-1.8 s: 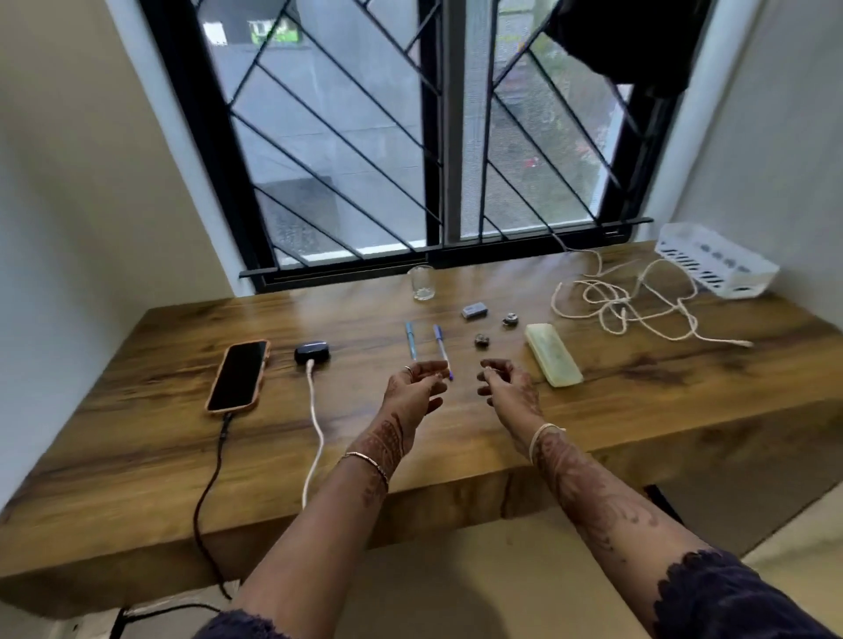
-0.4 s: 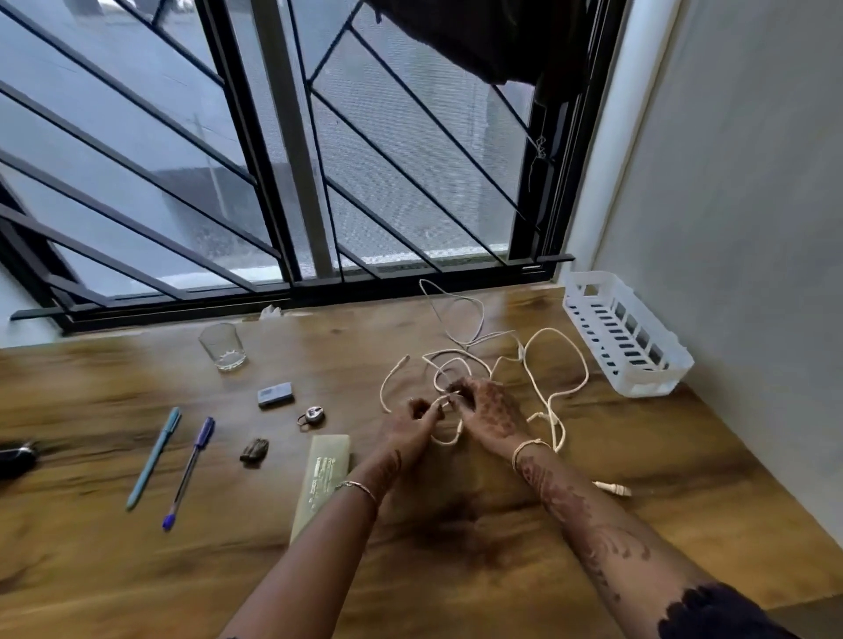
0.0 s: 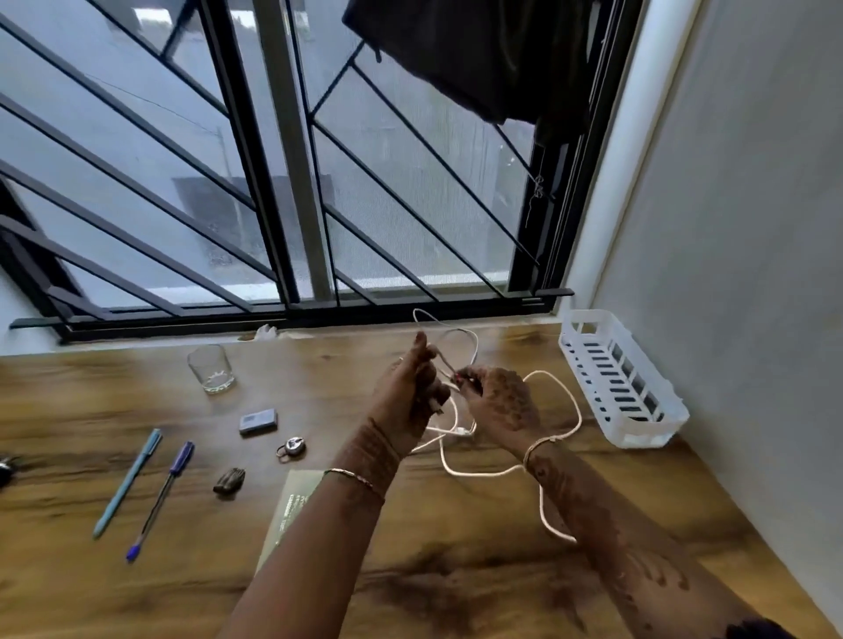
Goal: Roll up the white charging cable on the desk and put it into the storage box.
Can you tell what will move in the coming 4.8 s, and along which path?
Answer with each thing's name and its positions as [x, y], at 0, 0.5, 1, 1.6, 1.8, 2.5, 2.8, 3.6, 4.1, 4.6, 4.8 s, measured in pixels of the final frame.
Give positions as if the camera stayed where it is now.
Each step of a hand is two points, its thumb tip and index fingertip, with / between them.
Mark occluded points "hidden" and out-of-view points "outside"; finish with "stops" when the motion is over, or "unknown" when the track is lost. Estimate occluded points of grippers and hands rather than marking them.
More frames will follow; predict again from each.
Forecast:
white charging cable: [507, 455] [533, 420] [527, 417] [546, 343] [535, 313] [473, 318] [486, 316] [466, 284] [465, 281] [471, 291] [473, 306]
left hand: [425, 335]/[437, 353] [467, 340]/[479, 338] [448, 297]/[476, 294] [461, 310]/[479, 321] [466, 306]/[493, 328] [456, 294]/[468, 307] [470, 294]/[485, 323] [458, 260]/[465, 270] [432, 258]/[471, 272] [451, 270]/[470, 308] [456, 283]/[480, 315]
right hand: [455, 373]/[452, 374] [467, 343]/[473, 349] [469, 316]/[466, 330] [475, 292]/[489, 308] [484, 268]/[495, 280] [464, 324]/[475, 337] [474, 302]/[494, 309] [463, 300]/[471, 318] [469, 273]/[476, 296] [457, 311]/[466, 320] [465, 289]/[484, 292]

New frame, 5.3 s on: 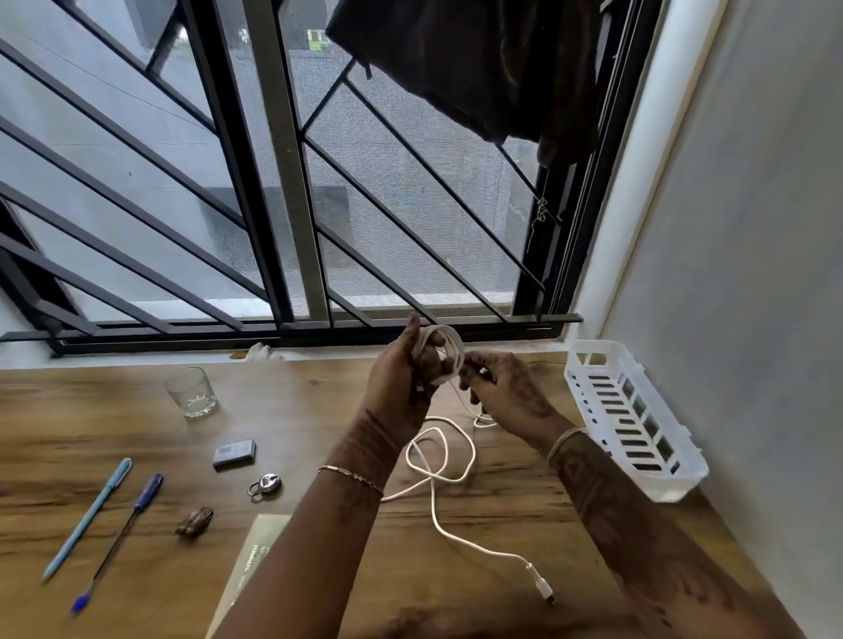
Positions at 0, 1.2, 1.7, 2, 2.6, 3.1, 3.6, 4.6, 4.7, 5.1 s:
white charging cable: [441, 353] [444, 382] [436, 378] [437, 379] [453, 386] [446, 380] [451, 381] [449, 372] [450, 373] [468, 381]
left hand: [416, 316]/[437, 341] [432, 337]/[441, 365] [417, 350]/[430, 357] [420, 355]/[425, 357] [438, 357]/[450, 370] [435, 352]/[446, 370] [440, 356]/[454, 365] [434, 354]/[448, 358] [437, 354]/[450, 356] [455, 365]/[462, 367]
right hand: [454, 369]/[445, 377] [455, 366]/[438, 382] [435, 369]/[428, 378] [449, 360]/[449, 364] [483, 354]/[487, 360] [457, 377]/[455, 371] [464, 375]/[475, 365] [443, 383]/[449, 349] [453, 363]/[453, 348] [504, 345]/[486, 360]

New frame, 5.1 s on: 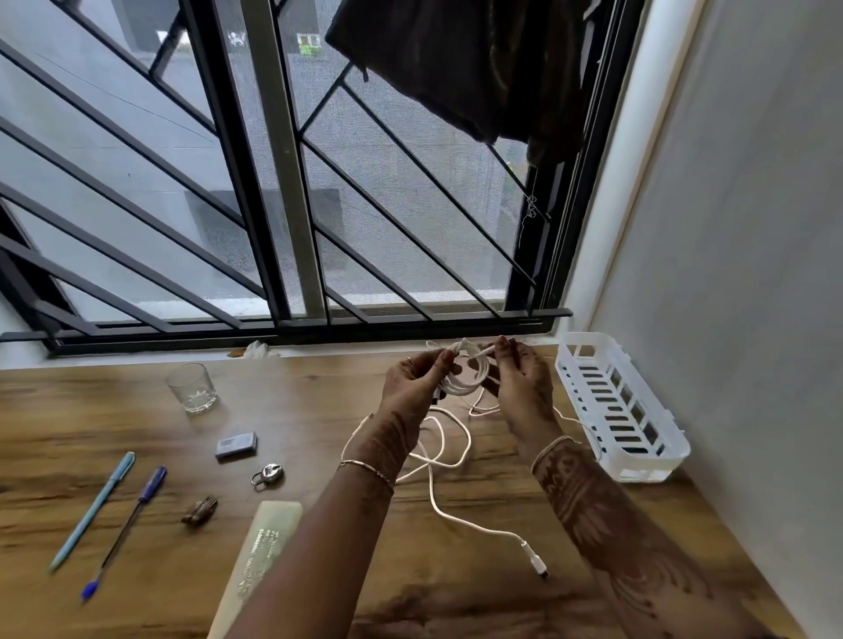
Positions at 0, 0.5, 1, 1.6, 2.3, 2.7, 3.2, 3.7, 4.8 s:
white charging cable: [464, 368] [476, 389] [581, 366] [580, 361] [581, 356] [589, 364] stops
white charging cable: [432, 457] [432, 457] [432, 457] [432, 457] [432, 457] [432, 457] [426, 458] [436, 437] [426, 435]
left hand: [451, 354]/[458, 356] [467, 373]/[472, 377] [508, 379]/[516, 375] [513, 390]/[523, 386] [492, 396]/[504, 391] [429, 438]/[436, 435] [417, 480]/[423, 489] [431, 402]/[444, 408] [389, 315]/[403, 323]
right hand: [497, 334]/[481, 348] [492, 380]/[498, 378] [594, 359]/[598, 357] [597, 349]/[595, 342] [594, 377]/[590, 379] [473, 464]/[485, 461] [446, 487]/[456, 496] [462, 408]/[450, 403] [396, 389]/[393, 402]

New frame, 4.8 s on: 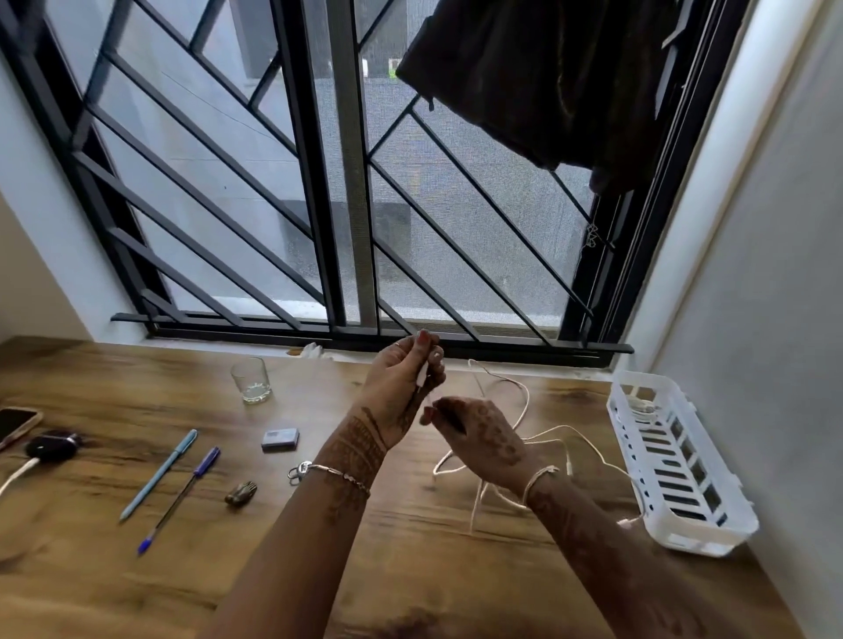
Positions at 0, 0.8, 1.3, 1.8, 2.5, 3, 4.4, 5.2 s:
white charging cable: [450, 458] [480, 429] [438, 445] [473, 431] [438, 442] [497, 437] [452, 406] [444, 431]
left hand: [428, 335]/[439, 344] [446, 370]/[462, 400] [418, 333]/[433, 345] [454, 364]/[460, 405] [409, 331]/[427, 336] [453, 366]/[467, 403] [444, 363]/[471, 395] [432, 376]/[461, 447]
right hand: [427, 407]/[424, 420] [454, 365]/[458, 388] [431, 445]/[433, 455] [460, 376]/[465, 395] [454, 444]/[431, 447] [464, 359]/[472, 386] [456, 368]/[465, 391] [447, 404]/[456, 414]

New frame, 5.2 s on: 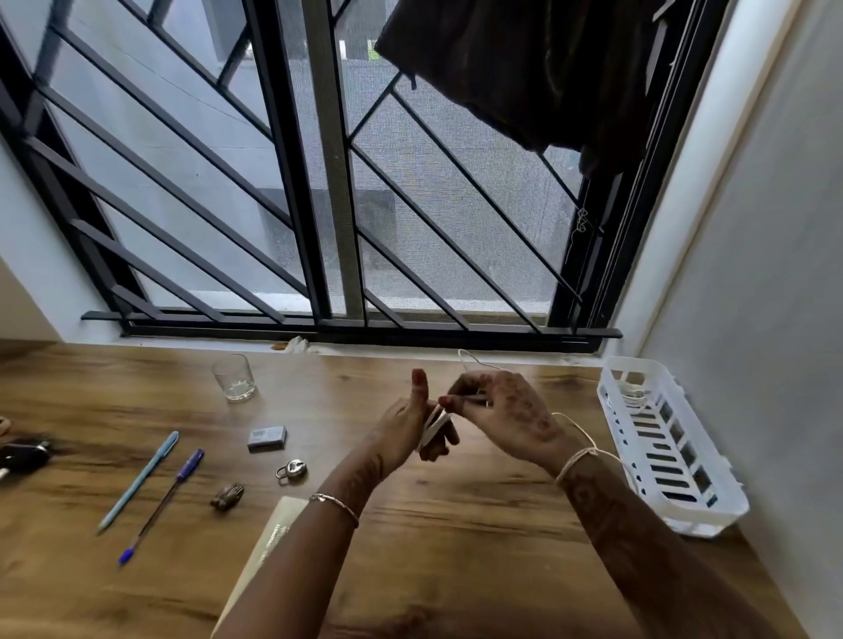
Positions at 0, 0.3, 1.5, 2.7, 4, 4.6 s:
white charging cable: [436, 426] [439, 416] [418, 406] [436, 406] [442, 405] [428, 410]
left hand: [421, 370]/[453, 440] [438, 368]/[452, 413] [409, 353]/[440, 396] [423, 357]/[428, 374] [425, 352]/[434, 387] [411, 359]/[437, 389]
right hand: [439, 398]/[448, 407] [442, 383]/[443, 393] [434, 385]/[423, 399] [448, 405]/[451, 387] [459, 403]/[465, 380] [442, 414]/[445, 395]

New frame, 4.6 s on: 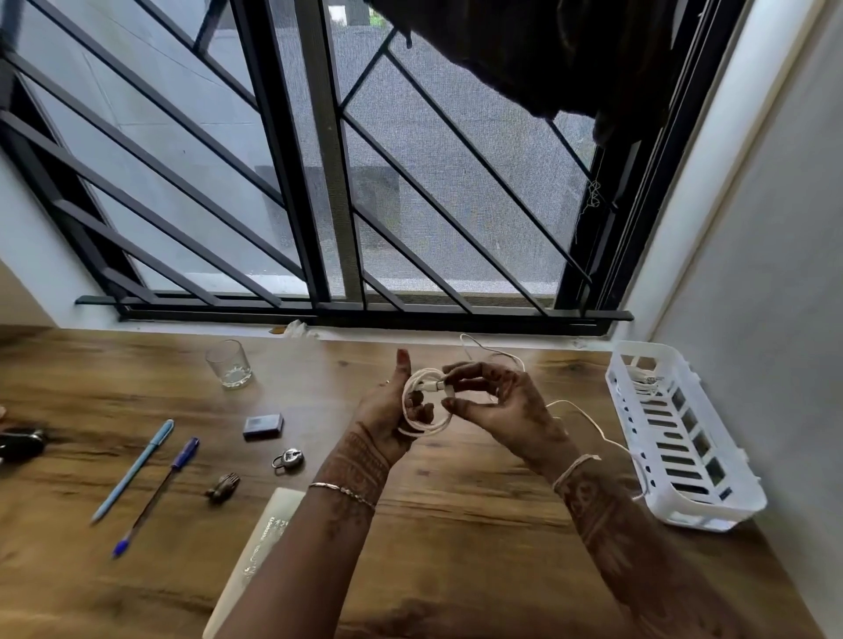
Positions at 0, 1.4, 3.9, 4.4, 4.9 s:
white charging cable: [427, 401] [451, 385] hidden [673, 425] [673, 425]
left hand: [408, 347]/[436, 378] [441, 352]/[449, 369] [653, 401]/[623, 386] [585, 400]/[584, 407] [560, 448]/[568, 458]
right hand: [441, 405]/[444, 385] [471, 374]/[470, 373] unknown

